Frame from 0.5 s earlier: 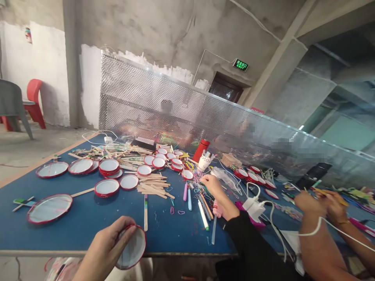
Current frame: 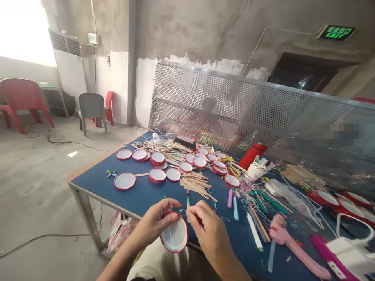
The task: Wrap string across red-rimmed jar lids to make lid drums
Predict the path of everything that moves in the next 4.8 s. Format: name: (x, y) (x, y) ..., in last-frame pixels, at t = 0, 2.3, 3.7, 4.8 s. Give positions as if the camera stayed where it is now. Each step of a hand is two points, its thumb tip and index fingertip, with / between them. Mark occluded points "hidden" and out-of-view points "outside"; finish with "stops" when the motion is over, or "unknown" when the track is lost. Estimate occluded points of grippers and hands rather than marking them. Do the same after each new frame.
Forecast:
red-rimmed jar lid: (174, 233) (181, 219) (181, 222) (180, 227)
thin rubber band: (182, 211) hidden (186, 225) (185, 221)
left hand: (181, 211)/(182, 209) (187, 198)/(182, 201) (179, 205)/(178, 208) (181, 210)/(181, 213)
right hand: (191, 208)/(190, 219) (196, 218)/(189, 219) (197, 228)/(194, 234) (192, 224)/(186, 220)

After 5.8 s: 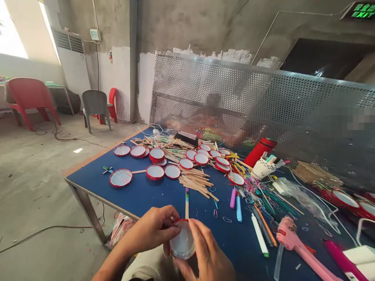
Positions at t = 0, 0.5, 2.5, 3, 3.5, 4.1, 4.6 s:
red-rimmed jar lid: (182, 239) (184, 237) hidden hidden hidden (165, 197) (168, 202)
pink hot glue gun: (294, 243) (294, 243) (294, 243) (293, 231) (357, 256) (220, 227) (213, 226)
left hand: (181, 229)/(178, 227) (182, 227)/(171, 234) unknown
right hand: (178, 253)/(188, 219) (184, 252)/(194, 218) (261, 233)/(260, 221) (306, 251)/(301, 242) (329, 252)/(325, 258) (216, 230)/(210, 234) (207, 229)/(211, 243)

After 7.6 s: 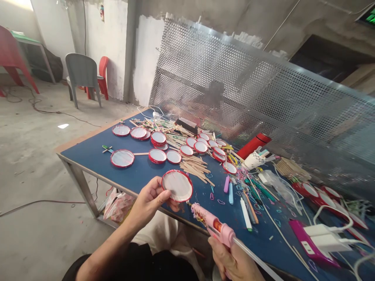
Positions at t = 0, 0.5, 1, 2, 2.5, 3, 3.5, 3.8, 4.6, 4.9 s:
red-rimmed jar lid: (177, 186) (180, 184) (187, 184) (192, 194) (190, 191) stops
pink hot glue gun: hidden (253, 213) (281, 225) (283, 227) stops
left hand: (171, 190)/(169, 192) (174, 187)/(171, 189) (182, 186)/(175, 191) (186, 207)/(183, 184) (190, 212)/(186, 185) (186, 207)/(185, 186) (187, 206)/(185, 184) (181, 207)/(184, 187) (178, 202)/(185, 188) (185, 198)/(184, 182)

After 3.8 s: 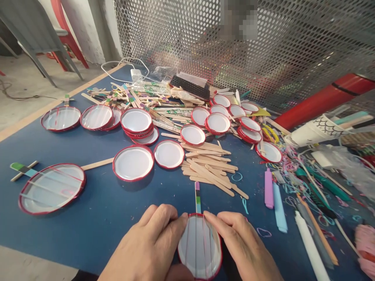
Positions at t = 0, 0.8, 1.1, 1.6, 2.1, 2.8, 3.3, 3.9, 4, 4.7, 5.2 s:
red-rimmed jar lid: (200, 247) (200, 246) (200, 251) (197, 249) (212, 277) (194, 266) (200, 254) stops
craft stick with colored stripes: (197, 200) (197, 200) (197, 200) (197, 200) (213, 200) (195, 209) (201, 204) stops
left hand: (187, 261)/(190, 219) (181, 253)/(191, 223) (193, 265)/(189, 218) (173, 215)/(184, 205) (188, 229)/(181, 219) (175, 218)/(176, 208) (182, 260)/(175, 232) (181, 250)/(174, 240) (183, 249)/(174, 240) (203, 268)/(184, 252) (211, 279)/(181, 246)
right hand: (194, 264)/(203, 213) (199, 257)/(204, 215) (197, 258)/(206, 207) (192, 262)/(201, 214) (194, 267)/(221, 241) (184, 268)/(196, 231) (286, 193)/(275, 203) (211, 137)/(214, 132) (214, 136)/(217, 133) (200, 243)/(188, 256) (295, 229)/(275, 228)

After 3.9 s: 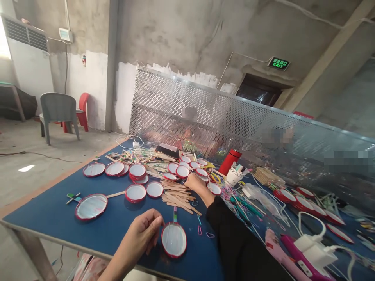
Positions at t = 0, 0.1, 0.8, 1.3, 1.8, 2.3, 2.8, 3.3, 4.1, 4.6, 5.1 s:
pink hot glue gun: (277, 250) (277, 250) (277, 250) (277, 250) (277, 246) (293, 250) (263, 267) (236, 262) (199, 255) (199, 255) (244, 253)
left hand: (164, 213)/(160, 228) (164, 213)/(161, 228) (171, 221)/(166, 230) (173, 219)/(164, 228) (172, 217)/(164, 227) (168, 219)/(164, 228) (166, 219)/(163, 227) (166, 223)/(164, 230) (169, 225)/(166, 234) stops
right hand: (183, 181)/(185, 178) (185, 180)/(187, 179) (172, 219)/(167, 224) (217, 219)/(212, 224) (293, 266)/(279, 255) (296, 261)/(292, 254) (256, 258)/(247, 273) unknown

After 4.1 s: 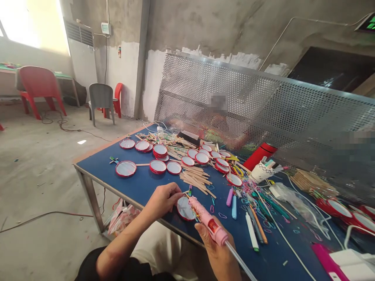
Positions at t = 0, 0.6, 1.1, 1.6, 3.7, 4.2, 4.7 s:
pink hot glue gun: (207, 221) (208, 220) (254, 233) (307, 248) (296, 240) stops
short thin wooden stick: (184, 193) (184, 193) (185, 193) (182, 183) (184, 188) stops
left hand: (184, 193)/(180, 198) (183, 193)/(180, 198) (183, 193)/(180, 198) (180, 183)/(178, 187) (178, 188)/(179, 193) stops

